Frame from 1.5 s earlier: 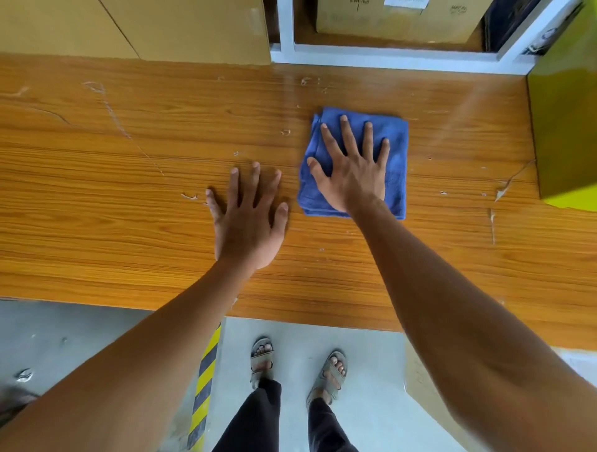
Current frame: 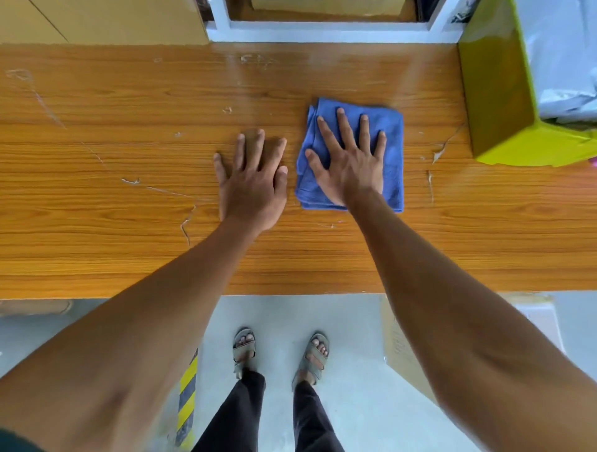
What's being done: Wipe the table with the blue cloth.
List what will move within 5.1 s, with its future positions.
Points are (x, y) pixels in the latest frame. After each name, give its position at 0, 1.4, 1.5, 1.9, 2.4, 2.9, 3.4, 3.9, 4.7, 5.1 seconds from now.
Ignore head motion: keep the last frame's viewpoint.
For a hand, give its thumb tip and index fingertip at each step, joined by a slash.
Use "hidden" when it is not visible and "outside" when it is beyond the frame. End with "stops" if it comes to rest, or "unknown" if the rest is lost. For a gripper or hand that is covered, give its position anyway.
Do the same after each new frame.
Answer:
blue cloth: (352, 156) (349, 186) (349, 222) (347, 157) (334, 165) (326, 144) (319, 94) (311, 82) (288, 99) (278, 79)
left hand: (279, 168)/(278, 139) (282, 169)/(277, 140) (283, 169)/(278, 139) (282, 169)/(277, 140) (256, 139)/(244, 112) (260, 116)/(246, 89) (257, 115)/(246, 89) (253, 115)/(244, 86) (229, 104)/(218, 79) (218, 101)/(209, 75)
right hand: (311, 150)/(327, 120) (306, 187)/(321, 152) (307, 223)/(321, 184) (305, 153)/(321, 122) (290, 163)/(303, 130) (285, 143)/(295, 109) (279, 89)/(292, 62) (270, 77)/(280, 50) (247, 98)/(251, 70) (238, 75)/(241, 51)

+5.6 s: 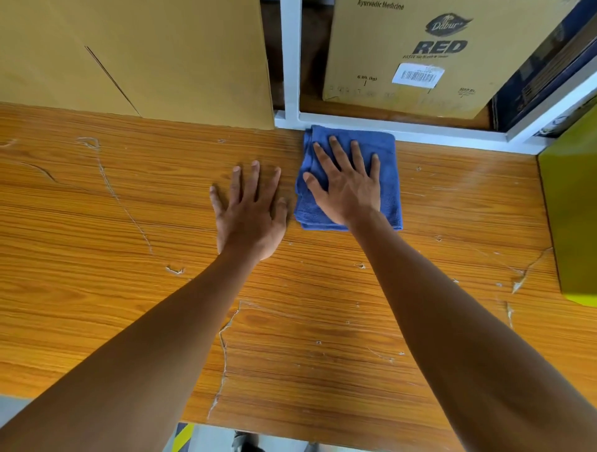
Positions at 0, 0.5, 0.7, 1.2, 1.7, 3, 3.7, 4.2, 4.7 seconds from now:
blue cloth: (349, 179) (383, 185) (355, 181) (402, 188) (391, 186) (450, 241) (460, 218) (468, 230) (470, 233)
left hand: (279, 196)/(272, 166) (278, 196)/(272, 167) (278, 196)/(271, 166) (277, 197)/(271, 168) (278, 197)/(272, 169) (386, 212)/(382, 181) stops
right hand: (309, 174)/(322, 145) (344, 164)/(368, 141) (316, 166)/(336, 139) (362, 170)/(386, 147) (353, 176)/(370, 149) (407, 230)/(424, 197) (425, 201)/(438, 173) (434, 211)/(447, 182) (434, 217)/(446, 189)

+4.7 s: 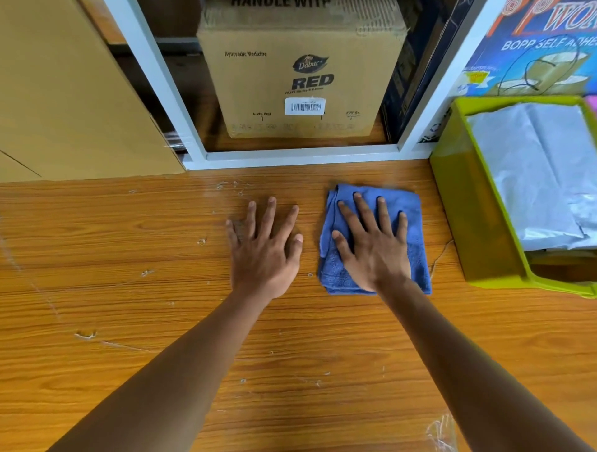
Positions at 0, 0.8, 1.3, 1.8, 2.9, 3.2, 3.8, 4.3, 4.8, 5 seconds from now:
blue cloth: (375, 240) (374, 211) (370, 210) (363, 364) (354, 288) (364, 347) (366, 354) (366, 360) (372, 343) (371, 411)
left hand: (297, 233)/(291, 204) (294, 234)/(290, 205) (294, 232)/(289, 204) (282, 300)/(281, 263) (281, 301)/(278, 267) (284, 301)/(278, 267) (284, 301)/(280, 268) (285, 310)/(279, 274) (286, 347)/(281, 306) (286, 346)/(280, 305)
right hand: (339, 231)/(349, 202) (334, 216)/(339, 182) (329, 210)/(340, 177) (313, 367)/(325, 314) (307, 293)/(324, 252) (312, 349)/(325, 297) (315, 358)/(330, 306) (316, 368)/(329, 315) (322, 346)/(336, 298) (317, 417)/(332, 358)

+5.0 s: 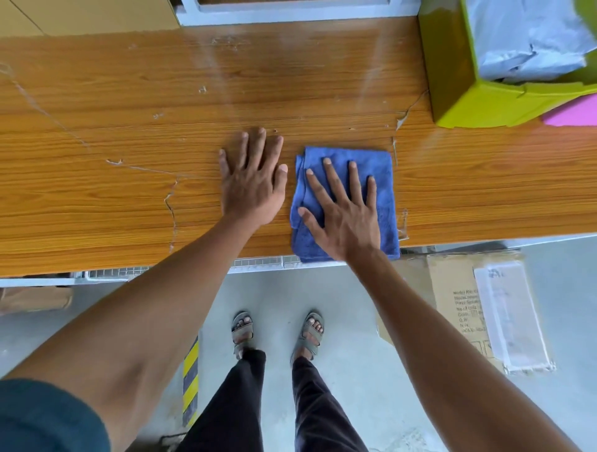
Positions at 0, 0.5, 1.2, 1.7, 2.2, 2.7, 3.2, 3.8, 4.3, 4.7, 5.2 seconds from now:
blue cloth: (345, 204) (347, 188) (358, 206) (397, 136) (404, 187) (399, 198) (392, 161) (384, 108) (384, 89) (389, 118) (391, 121)
left hand: (281, 163)/(275, 136) (281, 165)/(276, 137) (286, 173)/(276, 145) (329, 151)/(322, 124) (332, 149)/(322, 122) (332, 150)/(323, 122) (331, 151)/(322, 123) (330, 150)/(321, 122) (332, 88)/(322, 65) stops
right hand: (304, 208)/(317, 171) (305, 192)/(318, 156) (318, 209)/(329, 171) (361, 138)/(366, 105) (366, 193)/(376, 155) (361, 204)/(372, 166) (355, 167)/(368, 133) (349, 110)/(361, 83) (349, 85)/(361, 59) (354, 120)/(367, 90) (356, 125)/(369, 93)

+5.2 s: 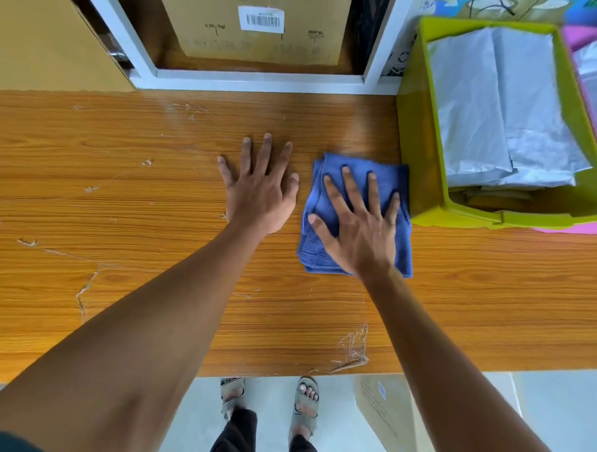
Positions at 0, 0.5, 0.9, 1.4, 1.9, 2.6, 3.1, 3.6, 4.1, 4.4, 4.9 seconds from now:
blue cloth: (356, 215) (353, 143) (348, 133) (348, 127) (349, 134) (355, 133) (331, 134) (312, 136) (306, 148) (298, 201) (288, 227)
left hand: (292, 171)/(284, 143) (291, 170)/(285, 142) (289, 169)/(284, 141) (282, 157)/(264, 135) (251, 147)/(240, 122) (247, 143)/(240, 120) (248, 142)/(241, 120) (242, 138)/(231, 116) (248, 137)/(229, 114) (257, 153)/(243, 123) (331, 239)/(329, 203)
right hand: (315, 217)/(334, 179) (315, 138)/(337, 111) (308, 131)/(325, 102) (318, 118)/(362, 98) (314, 131)/(349, 101) (325, 127)/(351, 100) (300, 130)/(325, 98) (280, 137)/(303, 101) (270, 156)/(293, 115) (257, 210)/(289, 162) (350, 254)/(361, 223)

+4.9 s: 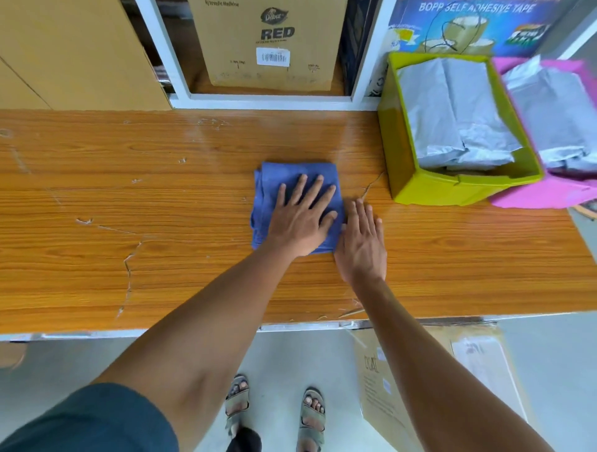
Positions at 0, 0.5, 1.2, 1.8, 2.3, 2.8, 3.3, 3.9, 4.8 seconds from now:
blue cloth: (297, 207) (244, 215) (255, 268) (261, 279) (251, 350) (270, 343) (294, 316) (300, 306) (346, 308)
left hand: (332, 213)/(329, 188) (276, 208)/(260, 184) (290, 267)/(278, 235) (231, 341)/(246, 288) (227, 365)/(217, 367) (233, 318)/(234, 288) (253, 340)/(254, 301) (248, 315)/(263, 297) (269, 280)/(307, 290)
right hand: (348, 224)/(355, 201) (334, 229)/(345, 203) (334, 235)/(343, 210) (308, 335)/(287, 292) (304, 346)/(324, 352) (326, 318)/(305, 303) (334, 274)/(312, 278) (360, 295)/(349, 287) (415, 282)/(396, 276)

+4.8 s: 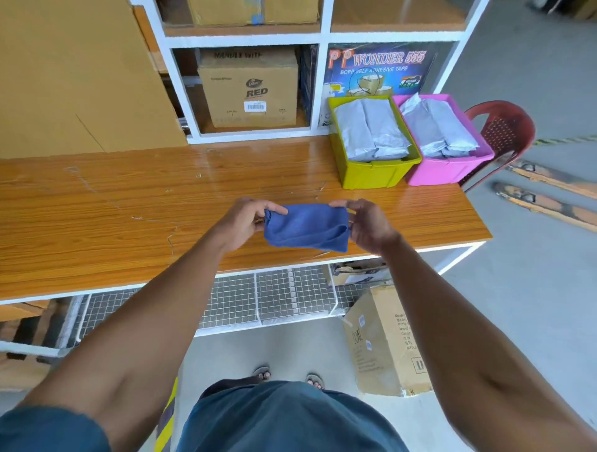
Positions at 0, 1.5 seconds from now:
blue cloth: (307, 226) (444, 311)
left hand: (265, 216)/(285, 215) (426, 285)/(440, 291)
right hand: (341, 209)/(331, 207) (466, 338)/(465, 327)

